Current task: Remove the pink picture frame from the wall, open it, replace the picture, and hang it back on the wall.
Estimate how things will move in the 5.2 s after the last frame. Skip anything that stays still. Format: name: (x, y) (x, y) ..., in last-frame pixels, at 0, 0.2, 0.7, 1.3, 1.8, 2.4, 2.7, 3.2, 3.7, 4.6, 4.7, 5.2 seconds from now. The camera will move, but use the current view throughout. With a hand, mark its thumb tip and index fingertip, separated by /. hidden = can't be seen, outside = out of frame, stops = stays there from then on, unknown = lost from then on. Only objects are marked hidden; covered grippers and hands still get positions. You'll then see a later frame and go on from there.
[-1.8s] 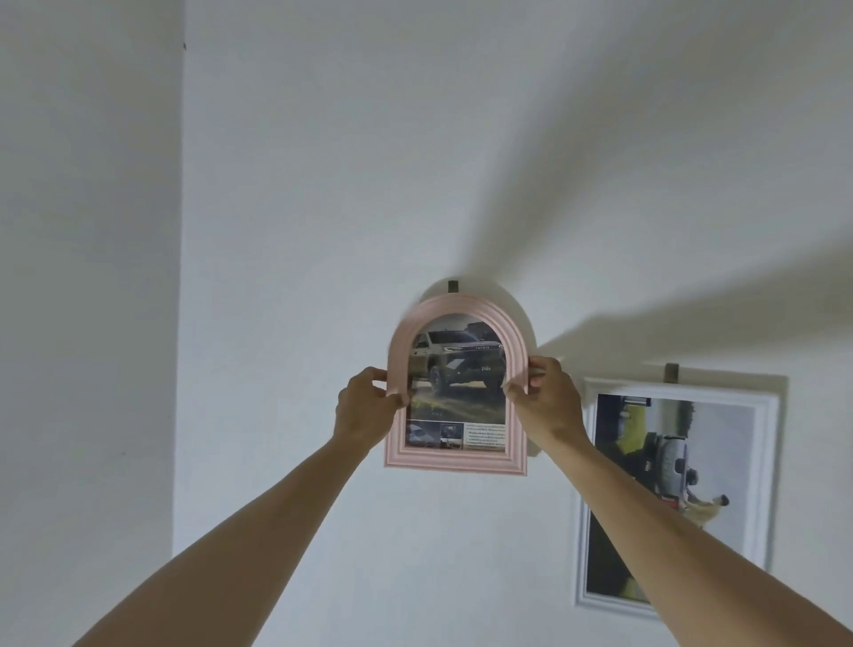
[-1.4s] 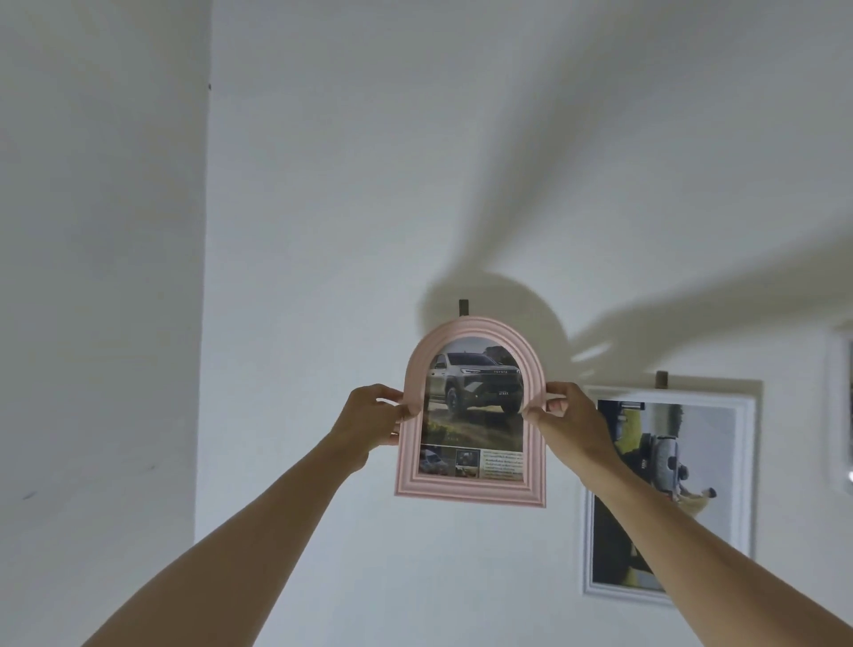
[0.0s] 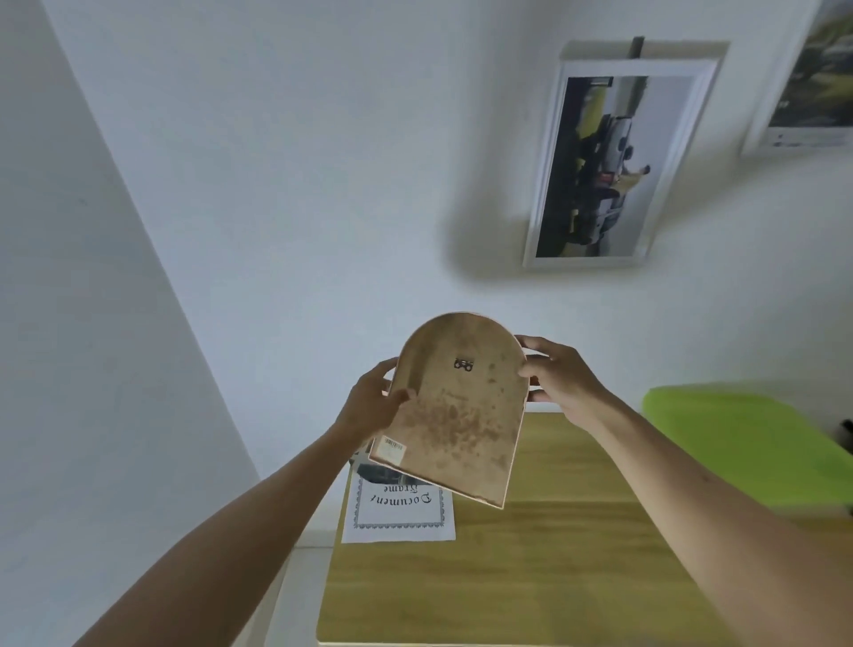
pink arched picture frame: (453, 408) (475, 425) (505, 456) (521, 453) (528, 447) (493, 463) (490, 473) (519, 486) (514, 495) stops
stained arched backing board: (453, 408) (474, 426) (503, 458) (521, 455) (526, 445) (595, 462) (594, 480) (611, 482) stops
arched print with white truck and dashboard photos: hidden hidden hidden hidden hidden (492, 460) (490, 471) (519, 485) (514, 494) stops
left hand: (415, 390)/(403, 360) (429, 414)/(424, 388) (465, 432)/(467, 422) (479, 456)/(472, 448) (490, 449)/(482, 444) (459, 463)/(450, 458) (456, 473)/(447, 466) (484, 489)/(474, 480) (488, 498)/(473, 484) (503, 536)/(471, 500) (503, 535)/(471, 501) (504, 538)/(472, 508)
right hand: (527, 375)/(509, 341) (526, 382)/(508, 348) (537, 400)/(525, 387) (546, 401)/(539, 391) (567, 441)/(563, 422) (643, 455)/(636, 436) (644, 480)/(640, 454) (621, 491)/(626, 471) (548, 508)/(548, 493) (529, 471)/(532, 451) (528, 471)/(534, 455) (528, 465)/(532, 467)

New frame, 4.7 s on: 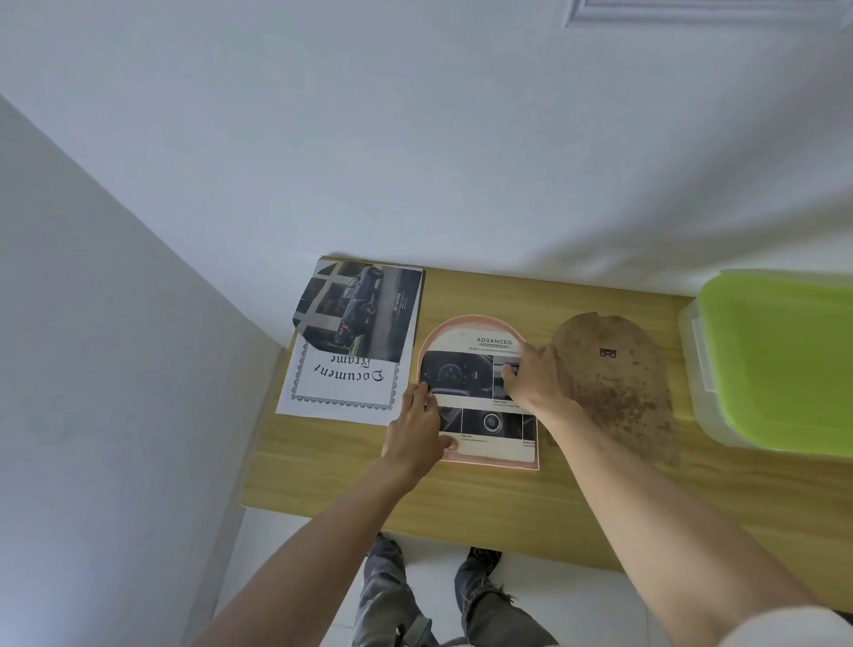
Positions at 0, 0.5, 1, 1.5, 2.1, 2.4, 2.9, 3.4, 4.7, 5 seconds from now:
arched print with white truck and dashboard photos: (477, 394) (480, 396) (488, 402) (496, 393) (637, 489) (776, 571) outside (847, 567) (720, 492) (720, 492)
left hand: (454, 436)/(427, 390) (455, 438)/(427, 397) (457, 441)/(431, 395) (439, 387)/(431, 373) (550, 460)/(552, 443) (655, 535)/(670, 529) (724, 536)/(709, 497) (740, 533)/(724, 502) (322, 325)/(298, 309) (296, 323)/(291, 306)
right hand: (507, 364)/(522, 343) (506, 360)/(512, 361) (513, 378)/(518, 365) (542, 371)/(540, 359) (664, 504)/(672, 476) (778, 577)/(780, 547) (829, 554)/(847, 521) (796, 544)/(810, 510) (370, 352)/(372, 322) (365, 358)/(366, 337)

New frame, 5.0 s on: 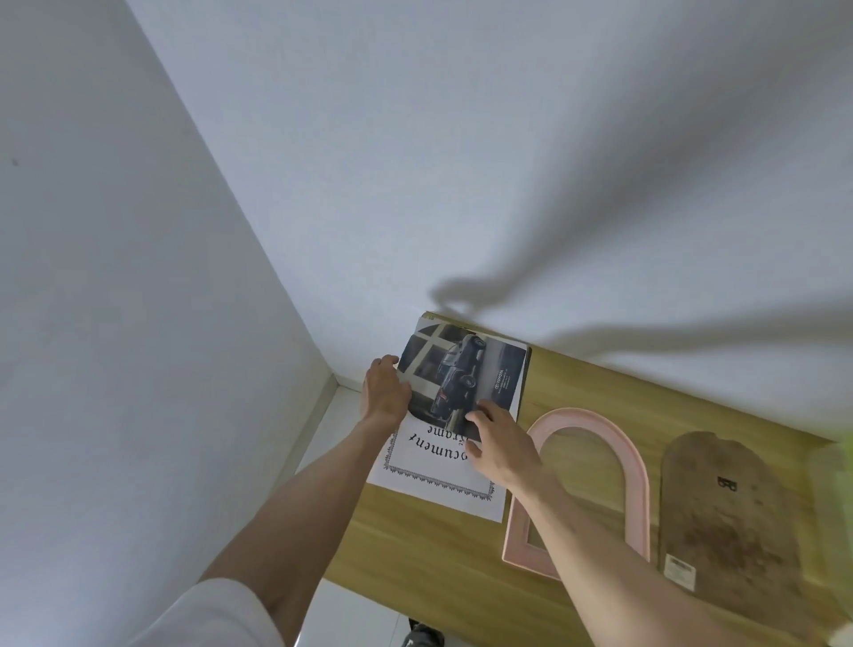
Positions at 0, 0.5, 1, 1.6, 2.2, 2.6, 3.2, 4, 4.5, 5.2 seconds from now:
stained arched backing board: (730, 527) (730, 527) (730, 527) (730, 527) (730, 527) (730, 527) (730, 526) (705, 505) (591, 491) (575, 508)
arched print of dark pickup truck: (461, 378) (474, 355) (571, 373) (597, 510) (597, 513) (598, 512) (621, 520) (621, 520) hidden hidden
left hand: (401, 383)/(395, 362) (432, 352)/(428, 344) (514, 355)/(507, 339) (540, 494)/(529, 454) (541, 496)/(533, 467) (540, 496)/(531, 467) (716, 545)/(690, 499) (683, 499)/(678, 468) (550, 512)/(555, 464) (518, 513)/(529, 517)
right hand: (468, 437)/(468, 412) (477, 404)/(473, 382) (627, 385)/(637, 370) (648, 526)/(638, 497) (640, 525)/(639, 500) (641, 521)/(641, 495) (779, 565)/(799, 538) (758, 546)/(772, 538) (650, 546)/(670, 506) (623, 558)/(645, 526)

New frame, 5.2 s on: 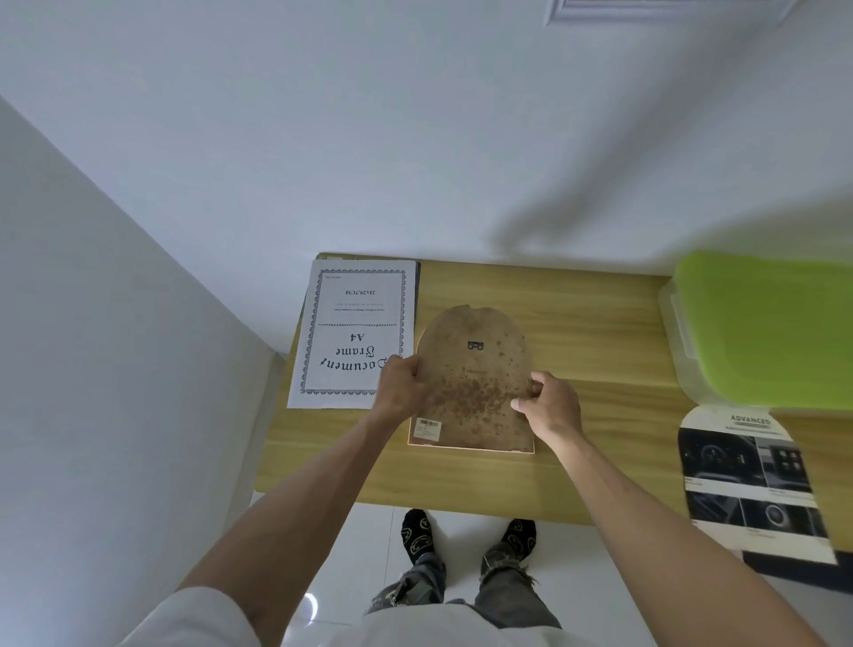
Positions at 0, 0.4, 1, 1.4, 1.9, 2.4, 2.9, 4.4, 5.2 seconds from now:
pink arched picture frame: (473, 387) (473, 387) (473, 387) (473, 387) (473, 387) (473, 389) (516, 337) outside outside
stained arched backing board: (473, 380) (471, 382) (469, 384) (469, 383) (471, 386) (473, 389) (518, 339) hidden hidden
left hand: (415, 390)/(421, 388) (415, 399)/(415, 388) (423, 401)/(450, 320) (421, 398)/(451, 319) (428, 399)/(434, 341) (433, 372)/(435, 333) (471, 322)/(464, 300) outside unknown
right hand: (513, 405)/(531, 378) (511, 406)/(530, 373) (507, 409)/(483, 323) (507, 406)/(483, 322) (510, 409)/(495, 340) (518, 372)/(529, 363) (574, 312)/(577, 302) outside unknown

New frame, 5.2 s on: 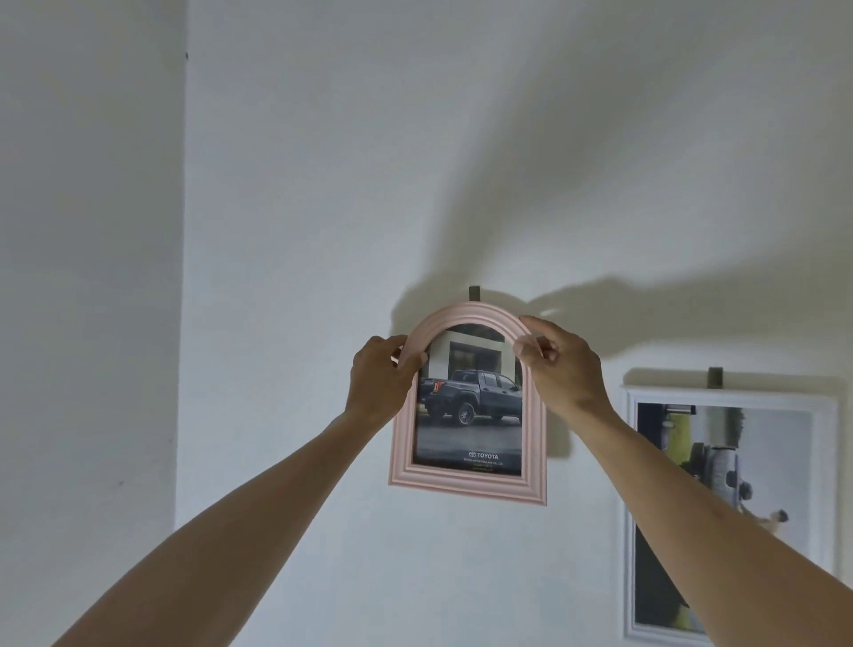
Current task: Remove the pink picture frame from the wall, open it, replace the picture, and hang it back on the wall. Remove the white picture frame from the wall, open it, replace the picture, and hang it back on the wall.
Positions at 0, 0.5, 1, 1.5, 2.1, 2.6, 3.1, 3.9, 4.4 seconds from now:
white rectangular picture frame: (730, 514) (730, 514) (730, 514) (730, 514) (705, 512) (708, 538) outside outside outside
rectangular print with truck and car interior: (726, 514) (726, 514) (726, 514) (726, 514) (697, 511) (693, 534) outside hidden hidden
left hand: (420, 347)/(415, 341) (421, 357)/(418, 359) (427, 358)/(416, 350) (551, 385)/(526, 348) (658, 489)/(627, 471) (650, 531)/(634, 517) outside outside outside
right hand: (521, 339)/(518, 319) (527, 361)/(523, 325) (523, 361)/(529, 326) (670, 367)/(690, 329) (828, 510)/(833, 479) (851, 539)/(841, 510) outside outside outside

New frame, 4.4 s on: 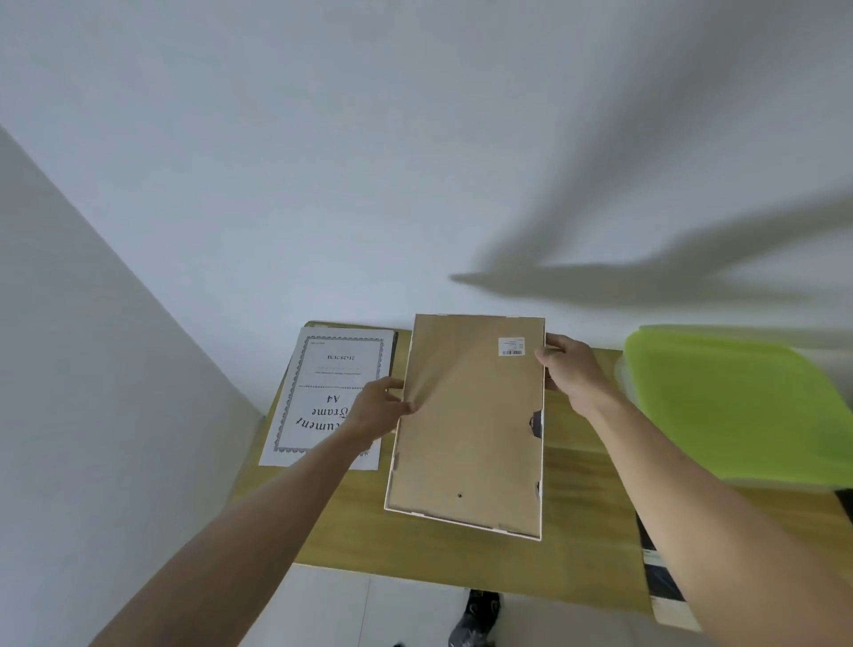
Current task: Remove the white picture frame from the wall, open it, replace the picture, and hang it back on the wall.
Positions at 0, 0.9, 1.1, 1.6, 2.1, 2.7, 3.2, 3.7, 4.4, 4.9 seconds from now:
white rectangular picture frame: (472, 422) (449, 436) stops
rectangular brown backing board: (472, 422) (450, 434) (448, 435) (445, 433) (446, 428) (514, 421) (565, 422) stops
left hand: (415, 410)/(408, 391) (398, 421)/(390, 411) (394, 437)/(394, 433) (388, 443)/(389, 445) (394, 435)/(390, 439) (464, 419)/(464, 423) (512, 429)/(510, 429) (511, 428)/(517, 429) (426, 449)/(404, 419) (420, 476)/(397, 425)
right hand: (537, 351)/(525, 342) (511, 406)/(496, 398) (513, 434)/(505, 426) (496, 449)/(495, 451) (494, 437)/(492, 438) (562, 427)/(564, 422) (606, 447)/(619, 431) (611, 447)/(616, 439) (480, 450)/(492, 439) (464, 454)/(492, 454)

